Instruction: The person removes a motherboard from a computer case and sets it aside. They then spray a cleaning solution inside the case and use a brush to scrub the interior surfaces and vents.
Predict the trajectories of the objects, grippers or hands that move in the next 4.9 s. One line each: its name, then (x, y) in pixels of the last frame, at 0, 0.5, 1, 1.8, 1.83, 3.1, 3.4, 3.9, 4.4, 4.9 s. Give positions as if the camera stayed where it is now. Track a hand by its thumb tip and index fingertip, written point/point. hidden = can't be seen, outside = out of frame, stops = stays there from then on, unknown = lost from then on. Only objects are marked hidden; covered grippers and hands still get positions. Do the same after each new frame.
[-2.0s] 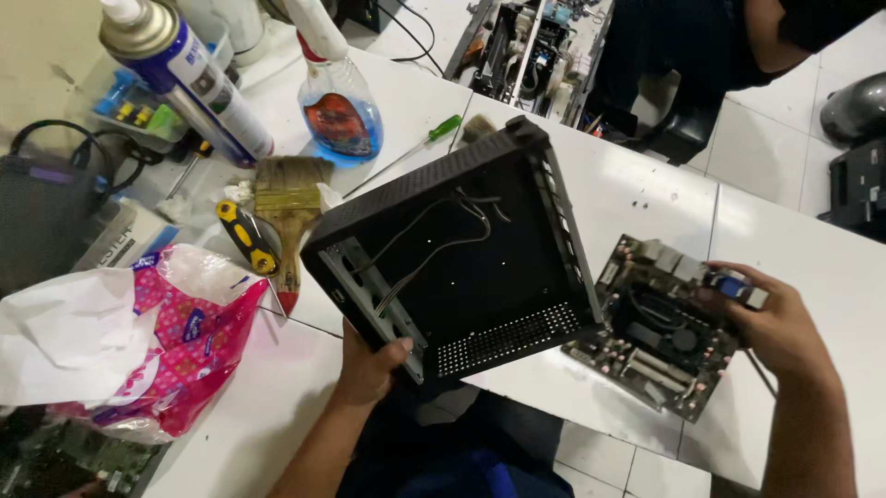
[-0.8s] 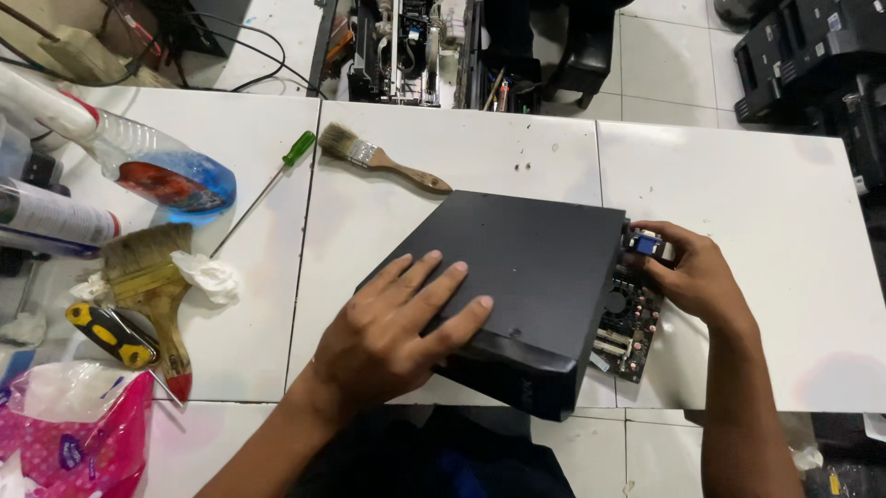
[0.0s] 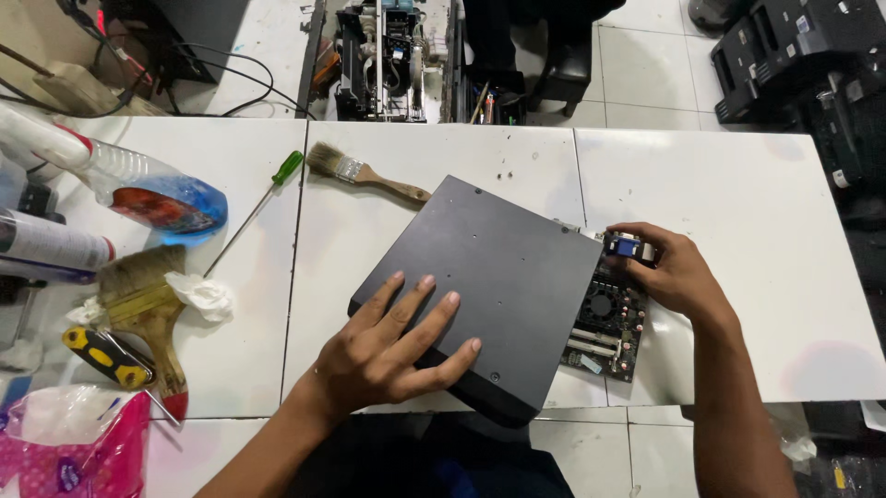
black computer case: (478, 293) (478, 268) (425, 196) (402, 255) (402, 259) (420, 267) (423, 267) (418, 271) (405, 290) (352, 328)
motherboard: (605, 311) (582, 317) (575, 308) (569, 322) (569, 324) (572, 293) stops
left hand: (458, 340)/(478, 343) (429, 287)/(478, 225) (355, 259)/(327, 209) (374, 354)/(343, 333) (373, 355)/(343, 334) (376, 330)/(358, 280) (381, 323)/(359, 275) (377, 338)/(355, 291) (364, 356)/(327, 292) (310, 392)/(290, 353)
right hand: (615, 263)/(606, 237) (605, 263)/(603, 238) (613, 267)/(606, 239) (607, 274)/(601, 242) (607, 274)/(601, 242) (402, 353)/(401, 356) (392, 350)/(396, 347) (396, 361)/(390, 352) (387, 384)/(410, 373) (509, 207)/(514, 212)

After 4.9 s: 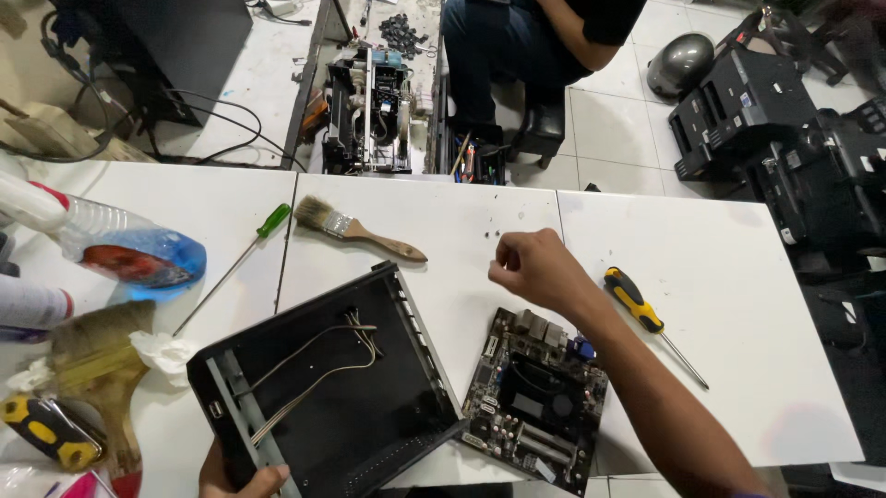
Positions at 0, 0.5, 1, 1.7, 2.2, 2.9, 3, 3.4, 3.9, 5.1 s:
black computer case: (330, 387) (315, 393) (326, 402) (372, 395) (364, 389) (334, 430) (334, 430) (334, 430) (334, 430) (335, 400)
motherboard: (536, 401) (536, 401) (565, 378) (551, 412) stops
spray bottle of blue cleaner: (122, 249) (122, 249) (122, 249) (122, 249) (122, 249) (188, 262) (301, 282) (407, 336) (498, 378) (492, 375)
bundle of thin case wires: (321, 371) (321, 371) (321, 371) (321, 371) (321, 371) (321, 371) (321, 371) (321, 371) (395, 362) (229, 376)
left hand: (282, 464)/(261, 418) (264, 467)/(237, 428) (271, 463)/(248, 432) (298, 422)/(283, 414) (222, 326)/(188, 346) (297, 278)/(131, 213) (368, 320)/(262, 233) (424, 363)/(357, 240) (369, 359)/(398, 298) (236, 370)/(211, 413)
right hand: (497, 270)/(502, 275) (505, 311)/(516, 300) (529, 313)/(534, 293) (465, 304)/(463, 279) (401, 322)/(394, 297) (364, 337)/(364, 231) (314, 352)/(313, 178) (294, 262)/(298, 238) (427, 314)/(400, 283) (393, 345)/(377, 336)

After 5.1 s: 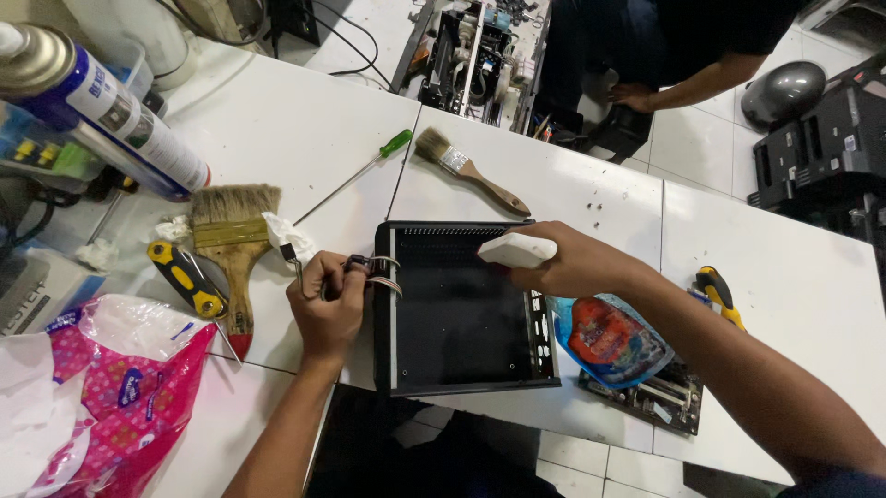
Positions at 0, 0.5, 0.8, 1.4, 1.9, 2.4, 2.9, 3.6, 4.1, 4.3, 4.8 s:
black computer case: (464, 307) (462, 307) (462, 310) (465, 317) (444, 329) (443, 333) (462, 325) (463, 322) (455, 324) (460, 324) (452, 321)
spray bottle of blue cleaner: (602, 325) (617, 302) (585, 284) (573, 294) (552, 366) (521, 373) (510, 371) (529, 394) (527, 411) (523, 406) (507, 363)
left hand: (352, 267)/(329, 298) (352, 267)/(338, 293) (352, 264)/(339, 289) (349, 267)/(344, 283) (348, 265)/(338, 278) (385, 262)/(355, 285) (386, 260)/(359, 291) (390, 260)/(360, 294) stops
right hand: (512, 276)/(493, 266) (525, 245)/(512, 244) (480, 249)/(469, 238) (475, 251)/(470, 246) (422, 267)/(440, 267) (433, 256)/(439, 265) (441, 258)/(439, 270) (432, 295)/(435, 309) (428, 306)/(437, 322) (418, 298)/(422, 308) (428, 256)/(435, 255)

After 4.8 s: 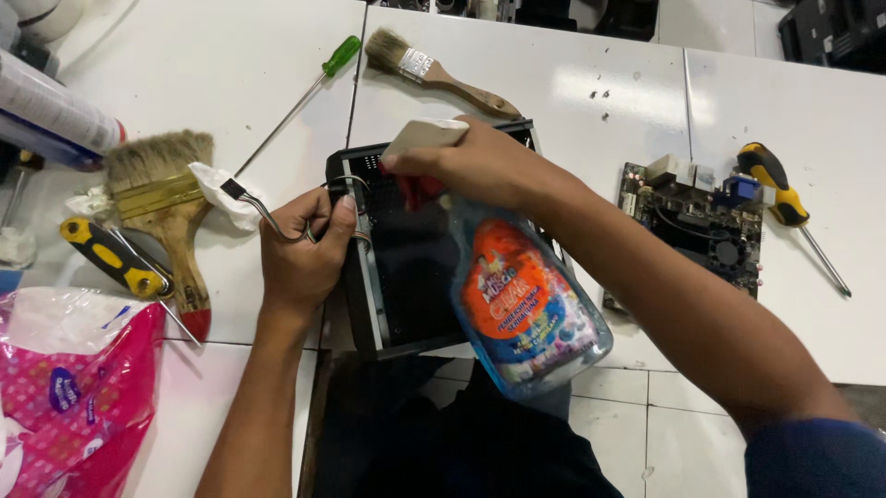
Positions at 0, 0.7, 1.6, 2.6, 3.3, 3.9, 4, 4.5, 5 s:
black computer case: (429, 242) (427, 251) (450, 241) (451, 248) (447, 243) (441, 239) stops
spray bottle of blue cleaner: (512, 288) (526, 269) (643, 259) (686, 327) (714, 348) (669, 319) (678, 339) (625, 277) (636, 275)
right hand: (387, 165)/(404, 172) (376, 152)/(404, 175) (516, 151)/(524, 173) (553, 241)/(532, 232) (578, 287)/(592, 296) (520, 281)/(535, 288) (501, 313)/(549, 308) (462, 243)/(466, 242) (467, 253)/(477, 248)

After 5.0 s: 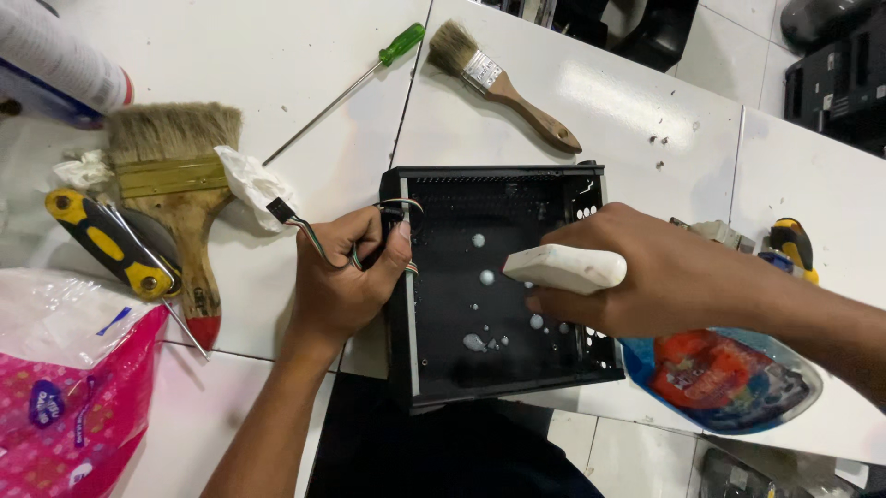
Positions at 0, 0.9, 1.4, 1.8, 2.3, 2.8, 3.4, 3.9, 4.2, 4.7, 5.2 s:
black computer case: (498, 285) (493, 301) (467, 307) (472, 322) (495, 275) (507, 309) (502, 289) stops
spray bottle of blue cleaner: (695, 357) (235, 1) outside (218, 12) stops
wide paintbrush with red-tipped handle: (177, 198) (177, 198) (177, 198) (177, 198) (181, 205) (290, 352) (499, 256) (506, 381) (498, 290) (490, 315) (500, 240)
bundle of thin case wires: (346, 252) (318, 213) (325, 214) (348, 210) (372, 206) (373, 215) (375, 227) (377, 231) (370, 234) stops
left hand: (406, 226)/(351, 264) (328, 198)/(340, 196) (340, 202)/(348, 206) (365, 204)/(348, 217) (425, 200)/(392, 188) (393, 248)/(377, 192) (417, 230)/(382, 228) (417, 232)/(383, 236) (413, 226)/(379, 234) (416, 231)/(378, 238) (417, 233)/(372, 238)
right hand: (531, 309)/(535, 299) outside outside (215, 280)/(177, 217) (183, 286)/(182, 284) (243, 373)/(298, 290) (508, 328)/(492, 302) (506, 477)/(512, 451) (494, 353)/(500, 353) (486, 306)/(523, 310) (497, 237)/(534, 242)

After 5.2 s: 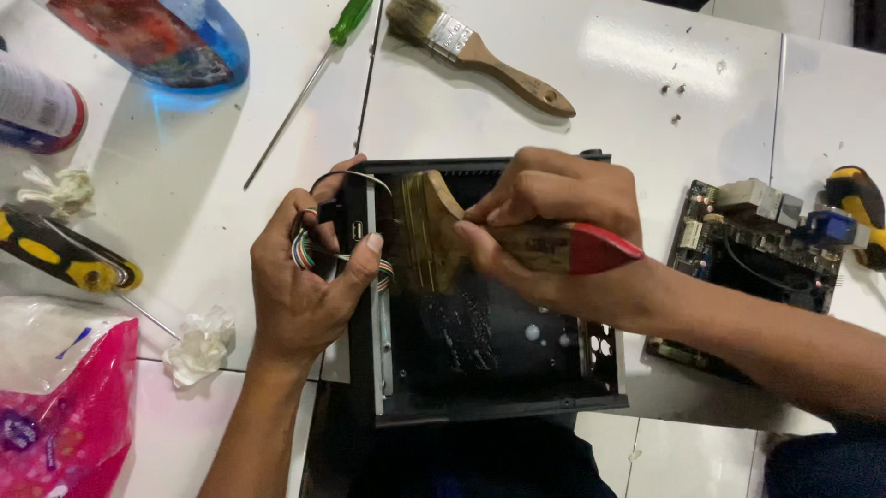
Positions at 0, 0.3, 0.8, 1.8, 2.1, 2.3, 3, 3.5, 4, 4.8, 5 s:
black computer case: (485, 288) (473, 306) (461, 318) (467, 294) (463, 293) (471, 291) (459, 296) (452, 301) (455, 298) (471, 277) (465, 279)
wide paintbrush with red-tipped handle: (457, 238) (434, 341) (471, 285) (444, 390) (439, 319) (486, 433) (427, 339) (457, 374) (463, 396) (527, 332) (466, 356)
bundle of thin case wires: (316, 249) (355, 228) (444, 186) (443, 161) (445, 156) (447, 157) (448, 160) (437, 159) (448, 149) (430, 144) (435, 141)
left hand: (374, 235)/(322, 246) (376, 239)/(373, 202) (420, 207)/(434, 169) (422, 195)/(434, 126) (376, 200)/(422, 140) (377, 202)/(425, 139) (384, 199)/(426, 140) (428, 203)/(425, 159) (443, 194)/(423, 166) (431, 275)/(404, 156) (431, 275)/(401, 165)
right hand: (457, 233)/(499, 237) (438, 400)/(423, 331) (484, 398)/(466, 303) (471, 450)/(470, 428) (462, 376)/(421, 350) (511, 492)/(471, 472) (445, 294)/(435, 317) (458, 315)/(456, 344) (449, 324)/(485, 367) (531, 283)/(544, 295) (471, 322)/(489, 352)

